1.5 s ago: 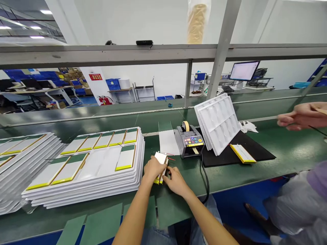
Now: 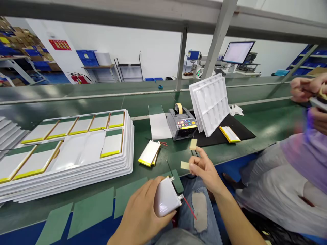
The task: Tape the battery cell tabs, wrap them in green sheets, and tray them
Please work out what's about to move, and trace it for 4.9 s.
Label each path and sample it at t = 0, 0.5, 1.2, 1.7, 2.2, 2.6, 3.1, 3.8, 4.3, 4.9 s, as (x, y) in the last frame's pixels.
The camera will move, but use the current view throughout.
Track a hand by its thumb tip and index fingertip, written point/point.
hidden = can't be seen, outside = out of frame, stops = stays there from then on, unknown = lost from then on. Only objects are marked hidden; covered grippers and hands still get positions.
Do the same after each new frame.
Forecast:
silver battery cell pair with yellow edges: (166, 197) (170, 208) (169, 205) (167, 204) (166, 201) (170, 212) (172, 218) (163, 210) (159, 201) (161, 199)
small piece of beige tape: (193, 144) (177, 159) (185, 164) (178, 162) (177, 163) (163, 171) (162, 172) (181, 205) (175, 192) (172, 199)
small piece of beige tape: (185, 165) (182, 188) (175, 189) (173, 189) (170, 186) (173, 198) (175, 205) (168, 192) (163, 186) (165, 186)
left hand: (166, 208)/(163, 179) (171, 219)/(170, 190) (162, 208)/(165, 186) (159, 207)/(164, 187) (158, 203)/(163, 184) (164, 212)/(167, 192) (168, 216)/(169, 193) (163, 217)/(163, 192) (157, 204)/(155, 183) (156, 201)/(157, 183)
right hand: (189, 165)/(189, 150) (179, 190)/(176, 164) (179, 185)/(185, 165) (174, 186)/(177, 168) (172, 185)/(176, 168) (177, 199)/(163, 177) (172, 193)/(159, 178) (177, 211)/(188, 206) (175, 195)/(179, 181) (172, 195)/(176, 200)

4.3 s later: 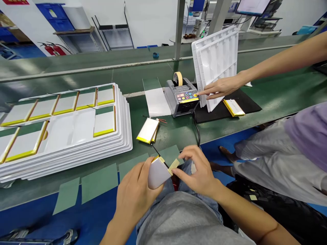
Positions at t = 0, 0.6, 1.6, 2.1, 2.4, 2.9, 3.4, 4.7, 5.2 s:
silver battery cell pair with yellow edges: (159, 174) (161, 171) (165, 172) (196, 191) (185, 182) (183, 180) (185, 186) (80, 170) (47, 136)
green insulating sheet: (167, 154) (167, 154) (167, 154) (167, 154) (167, 154) (167, 154) (178, 158) (77, 149) (57, 123)
small piece of beige tape: (174, 165) (171, 171) (176, 168) (198, 171) hidden hidden hidden hidden hidden
small piece of beige tape: (161, 160) (164, 160) (164, 160) (186, 173) hidden hidden hidden hidden hidden
left hand: (156, 175)/(153, 158) (156, 173)/(155, 158) (171, 174)/(158, 158) (198, 192)/(192, 176) (188, 176)/(184, 170) (184, 171)/(182, 167) (180, 168)/(183, 169) (54, 151)/(68, 159) (47, 117)/(38, 120)
right hand: (174, 168)/(178, 155) (171, 168)/(175, 171) (176, 178)/(176, 167) unknown

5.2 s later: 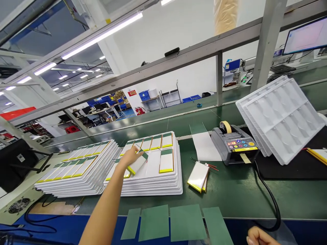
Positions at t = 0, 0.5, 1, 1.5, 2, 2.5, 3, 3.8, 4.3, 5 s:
silver battery cell pair with yellow edges: (198, 176) (198, 176) (200, 167) (204, 208) (212, 235) outside outside outside outside outside
small piece of beige tape: (245, 159) (245, 159) (249, 155) (269, 153) (266, 155) (222, 192) (221, 190) (232, 190) (226, 192) (221, 189)
small piece of beige tape: hidden hidden hidden (246, 155) (244, 179) (248, 243) (248, 240) (233, 227) (237, 244) outside
left hand: (142, 152)/(138, 153) (158, 156)/(157, 152) (205, 172)/(192, 161) (204, 188)/(210, 202) (219, 218)/(214, 206) outside outside outside/(228, 242) outside/(232, 238) outside

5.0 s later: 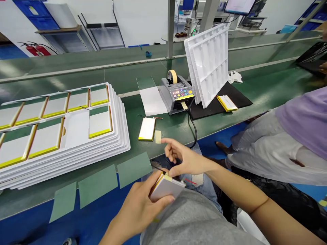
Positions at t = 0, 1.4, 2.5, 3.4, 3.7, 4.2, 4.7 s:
silver battery cell pair with yellow edges: (167, 190) (156, 181) (161, 181) (146, 191) (147, 190) (149, 191) (149, 203)
green insulating sheet: (134, 169) (134, 169) (134, 169) (134, 169) (134, 169) (133, 171) (153, 180)
small piece of beige tape: (158, 137) (168, 168) (171, 170) hidden hidden hidden hidden
small piece of beige tape: (168, 178) (157, 170) (160, 173) hidden hidden hidden hidden
left hand: (171, 196)/(168, 180) (160, 182)/(156, 166) (165, 183)/(160, 171) (149, 177)/(147, 176) (150, 176)/(148, 175) (148, 173)/(149, 175) (150, 191)/(149, 177)
right hand: (170, 178)/(161, 143) (169, 168)/(169, 167) (172, 171)/(170, 169) (151, 166)/(147, 169) (149, 167)/(146, 169) (147, 168)/(147, 169) (163, 173)/(161, 160)

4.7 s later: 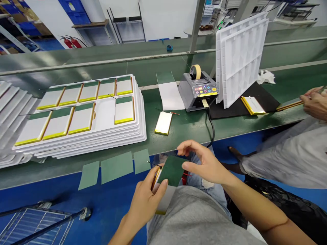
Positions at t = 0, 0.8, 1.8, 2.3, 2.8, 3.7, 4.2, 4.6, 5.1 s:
silver battery cell pair with yellow edges: (165, 191) (167, 194) (81, 120) (82, 114) (85, 100) hidden hidden hidden hidden
silver battery cell pair with yellow edges: (163, 123) (163, 123) (163, 123) (163, 123) (163, 123) (163, 123) (163, 123) (163, 122) (169, 138)
green insulating sheet: (172, 170) (173, 181) (84, 110) (84, 103) (85, 86) hidden hidden hidden hidden
white plastic compartment tray: (243, 61) (243, 61) (243, 61) (241, 56) outside (82, 103) (83, 105) (75, 106) (75, 106)
small piece of beige tape: (205, 103) (205, 103) (205, 103) (205, 103) (205, 103) (205, 103) (205, 103) (204, 102) (220, 100)
left hand: (166, 180)/(164, 168) (169, 182)/(166, 180) (99, 102)/(81, 100) unknown

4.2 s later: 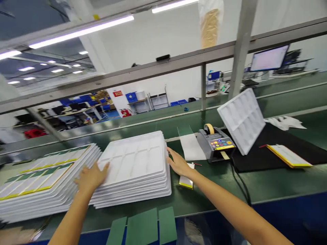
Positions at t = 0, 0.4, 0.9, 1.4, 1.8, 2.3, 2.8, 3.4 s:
silver battery cell pair with yellow edges: (187, 177) (189, 173) (196, 192) (199, 230) outside outside outside outside
small piece of beige tape: (225, 155) (225, 153) (241, 152) (235, 161) (207, 186) (202, 192) (210, 186) (208, 190)
small piece of beige tape: hidden hidden (225, 151) (223, 172) (225, 227) (222, 229) (217, 226) (214, 236)
right hand: (168, 158)/(167, 150) (230, 154)/(229, 159) (238, 157)/(238, 155) (229, 175)/(233, 159) (225, 229)/(208, 192) (220, 235)/(204, 198) (222, 238)/(209, 188) (215, 233)/(208, 195)

